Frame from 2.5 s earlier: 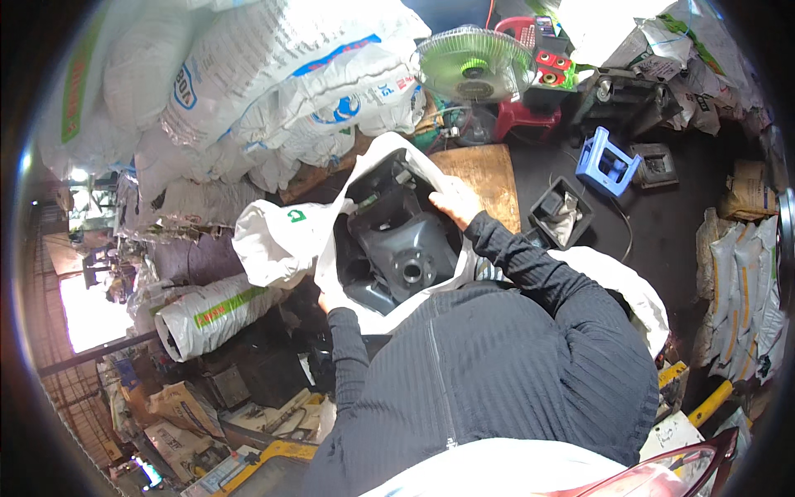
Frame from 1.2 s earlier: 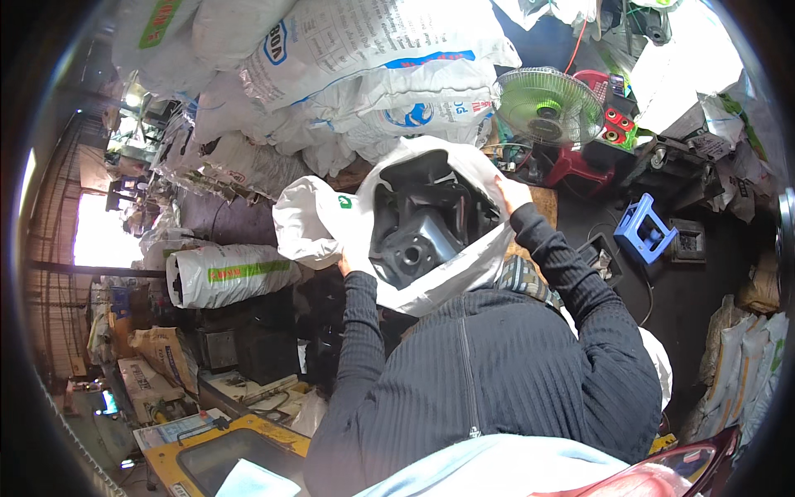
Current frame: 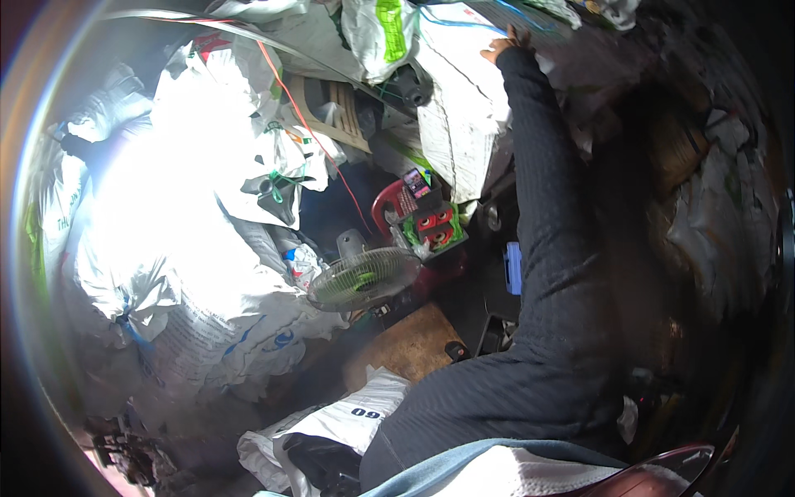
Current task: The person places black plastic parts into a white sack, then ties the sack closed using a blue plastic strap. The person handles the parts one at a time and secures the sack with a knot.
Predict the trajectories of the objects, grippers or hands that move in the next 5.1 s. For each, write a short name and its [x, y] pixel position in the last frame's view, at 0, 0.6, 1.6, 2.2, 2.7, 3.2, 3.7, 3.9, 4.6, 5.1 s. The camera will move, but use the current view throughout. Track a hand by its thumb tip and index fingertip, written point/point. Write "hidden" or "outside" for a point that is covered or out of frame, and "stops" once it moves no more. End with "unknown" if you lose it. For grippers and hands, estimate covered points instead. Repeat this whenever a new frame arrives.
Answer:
white woven sack of black plastic parts: [338, 437] [333, 473] stops
blue plastic strap: [466, 24] [375, 291] outside outside outside outside outside hidden outside [223, 488]
left hand: [306, 438]/[292, 438] [353, 416]/[319, 387] outside outside outside outside outside outside unknown
right hand: [481, 53]/[492, 40] [357, 425]/[340, 429] outside unknown

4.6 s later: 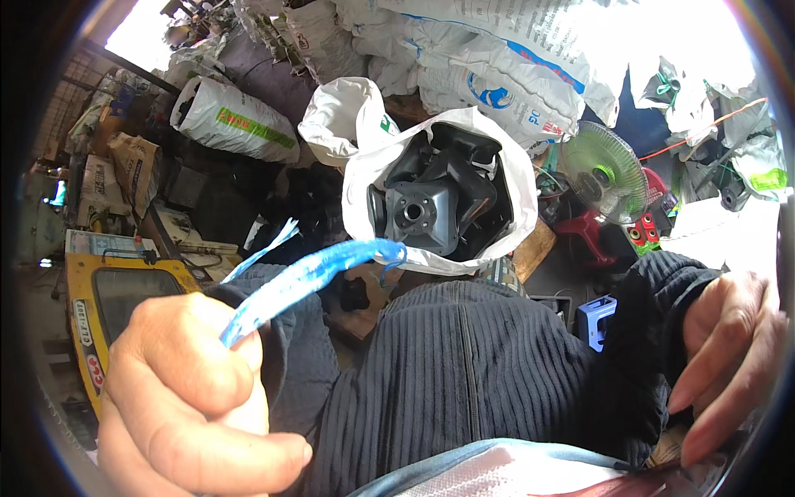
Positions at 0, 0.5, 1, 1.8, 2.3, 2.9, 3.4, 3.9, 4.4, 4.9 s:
blue plastic strap: [304, 276] [397, 43] [532, 55] [548, 63] [548, 65] [601, 178] [537, 256] [500, 175] [478, 165] [322, 190]
small knife with yellow handle: hidden hidden hidden hidden outside [365, 221] [493, 206] [514, 209] [482, 211] [222, 129]
left hand: outside [498, 103]/[501, 101] outside outside outside [367, 212]/[370, 205] [487, 207]/[489, 200] [513, 213]/[515, 208] [476, 181]/[483, 179] [204, 96]/[207, 83]
right hand: [712, 436]/[721, 448] [499, 128]/[483, 127] [536, 130]/[523, 137] [551, 136]/[532, 142] [549, 132]/[535, 140] [640, 157]/[629, 143] [522, 203]/[527, 206] [524, 206]/[525, 207] [497, 212]/[496, 227] [424, 275]/[429, 275]

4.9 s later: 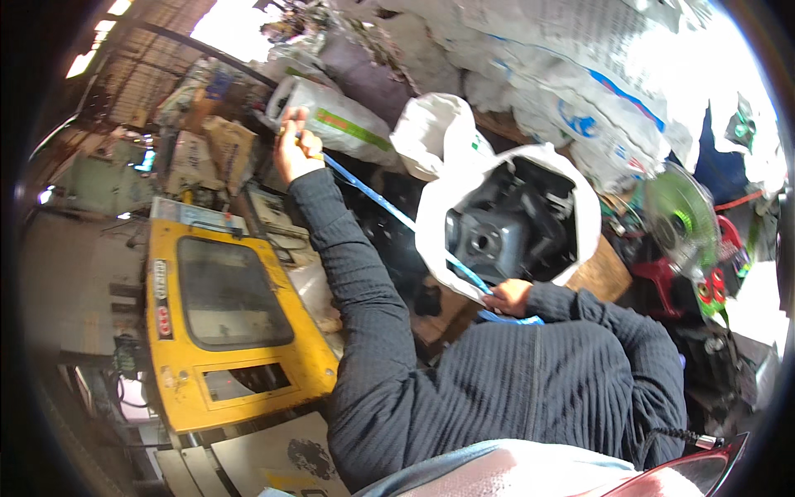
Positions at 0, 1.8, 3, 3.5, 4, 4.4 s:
white woven sack of black plastic parts: [507, 226] [512, 222] [514, 228] [516, 228] [522, 223] [534, 216]
blue plastic strap: [397, 214] [513, 219] [522, 240] [602, 259] [541, 283] [557, 283]
small knife with yellow handle: [311, 149] [558, 225] [571, 235] [571, 236] [561, 226] [553, 218]
left hand: [292, 120]/[296, 107] [565, 252]/[564, 252] [573, 251]/[575, 253] [566, 256]/[565, 260] [559, 249]/[556, 257] [560, 253]/[564, 255]
right hand: [481, 301]/[488, 301] [571, 254]/[569, 243] [581, 264]/[580, 257] [624, 253]/[617, 255] [583, 266]/[581, 266] [590, 252]/[580, 260]

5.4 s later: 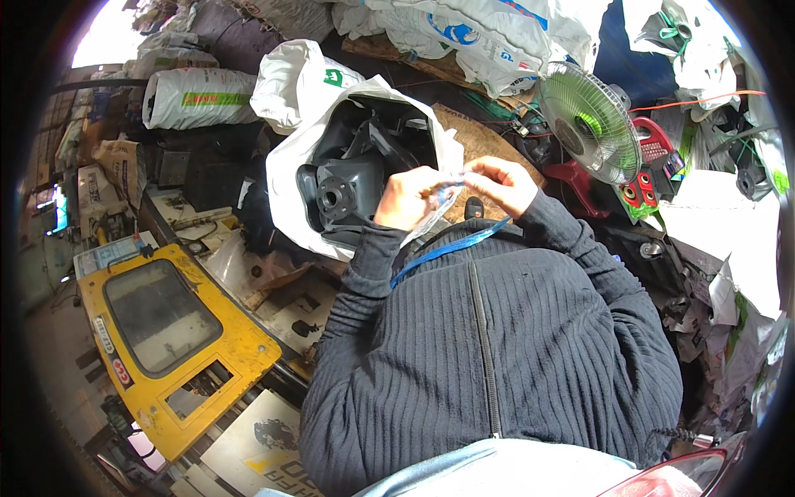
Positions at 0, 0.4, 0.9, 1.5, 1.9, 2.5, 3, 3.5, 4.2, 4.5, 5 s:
white woven sack of black plastic parts: [360, 170] [363, 168] [363, 168] [362, 166] [365, 166] [365, 168] [366, 170] [364, 171] [352, 172] [344, 183] [374, 167]
blue plastic strap: [453, 246] [445, 248] [450, 232] [448, 228] [442, 233] [453, 233] [450, 231] [464, 237] [453, 245] [281, 191] [367, 170]
small knife with yellow handle: hidden hidden [408, 160] [416, 154] [436, 160] [428, 164] [409, 163] [423, 181] [426, 185] [369, 181] [307, 179]
left hand: [443, 190]/[446, 177] [448, 215]/[447, 205] [445, 175]/[445, 173] [444, 177]/[447, 178] [445, 184]/[443, 194] [449, 185]/[446, 181] [441, 179]/[443, 180] [450, 190]/[448, 175] [440, 182]/[437, 178] [323, 168]/[322, 159] [327, 180]/[327, 185]
right hand: [470, 182]/[462, 171] [448, 188]/[448, 195] [459, 185]/[456, 172] [464, 185]/[459, 175] [460, 190]/[460, 183] [460, 180]/[463, 178] [457, 190]/[458, 176] [458, 178]/[456, 177] [454, 201]/[445, 188] [391, 176]/[385, 151] [403, 124]/[389, 144]

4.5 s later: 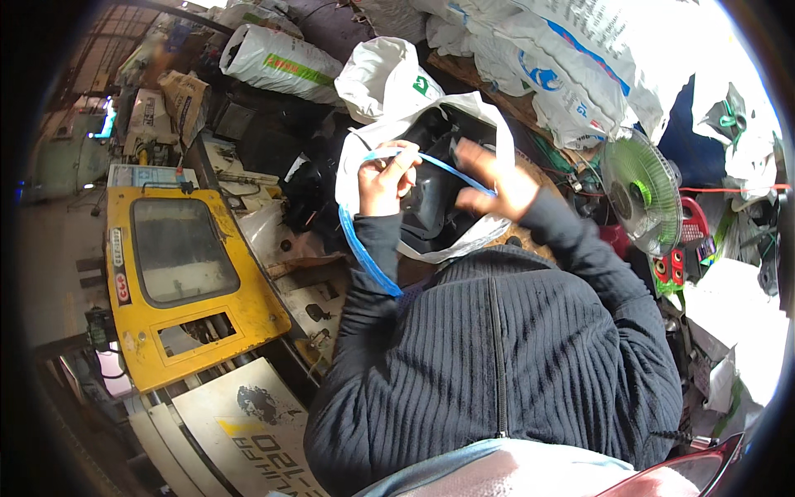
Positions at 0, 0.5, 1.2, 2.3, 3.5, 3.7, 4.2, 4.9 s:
white woven sack of black plastic parts: [429, 180] [445, 178] [450, 169] [478, 182] [469, 181] [458, 178] [448, 169] [464, 167]
blue plastic strap: [366, 168] [438, 179] [385, 192] [432, 196] [409, 195] [405, 188] [414, 171] [399, 200]
small knife with yellow handle: [440, 189] [375, 170] hidden [407, 149] [392, 156] [398, 133] [374, 112] [392, 145]
left hand: [414, 160]/[414, 151] [394, 177]/[393, 182] [401, 192]/[404, 191] [405, 157]/[410, 155] [413, 181]/[416, 170] [415, 153]/[419, 151] [389, 140]/[391, 123] [394, 145]/[398, 146]
right hand: [474, 186]/[472, 163] [484, 146]/[466, 160] [386, 157]/[407, 157] [446, 162]/[448, 168] [427, 161]/[434, 162] [423, 160]/[422, 161] [420, 152]/[422, 152] [410, 144]/[411, 145]

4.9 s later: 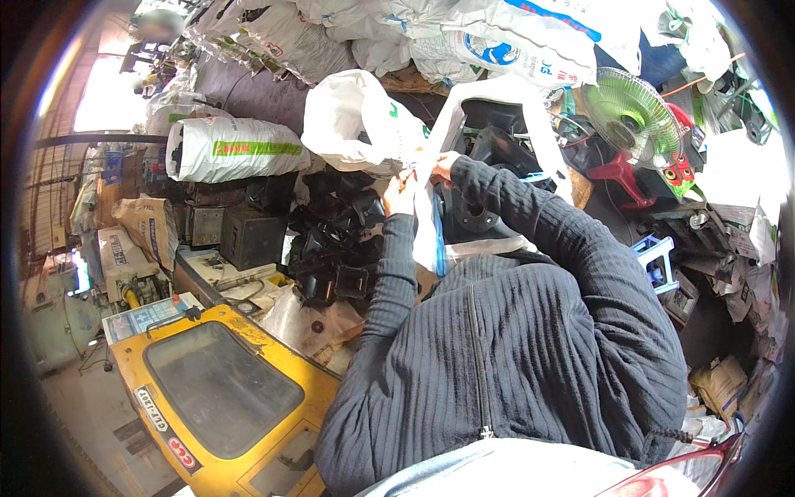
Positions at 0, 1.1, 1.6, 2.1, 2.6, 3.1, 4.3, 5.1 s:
blue plastic strap: [439, 230] [372, 184] [364, 212] [409, 227] [453, 83] [476, 91] [470, 117] [480, 115]
small knife with yellow handle: [407, 176] hidden [207, 414] [390, 203] [451, 145] [495, 119] [488, 128] [484, 121]
left hand: [410, 175]/[413, 176] [320, 172]/[314, 170] [156, 299]/[136, 273] [292, 313]/[284, 309] [476, 144]/[474, 146] [503, 117]/[499, 113] [504, 127]/[499, 130] [501, 121]/[499, 124]
right hand: [425, 168]/[425, 169] [423, 178]/[408, 159] [490, 168]/[482, 175] [520, 144]/[524, 156] [494, 82]/[504, 60] [507, 97]/[500, 93] [516, 121]/[507, 125] [506, 114]/[502, 105]

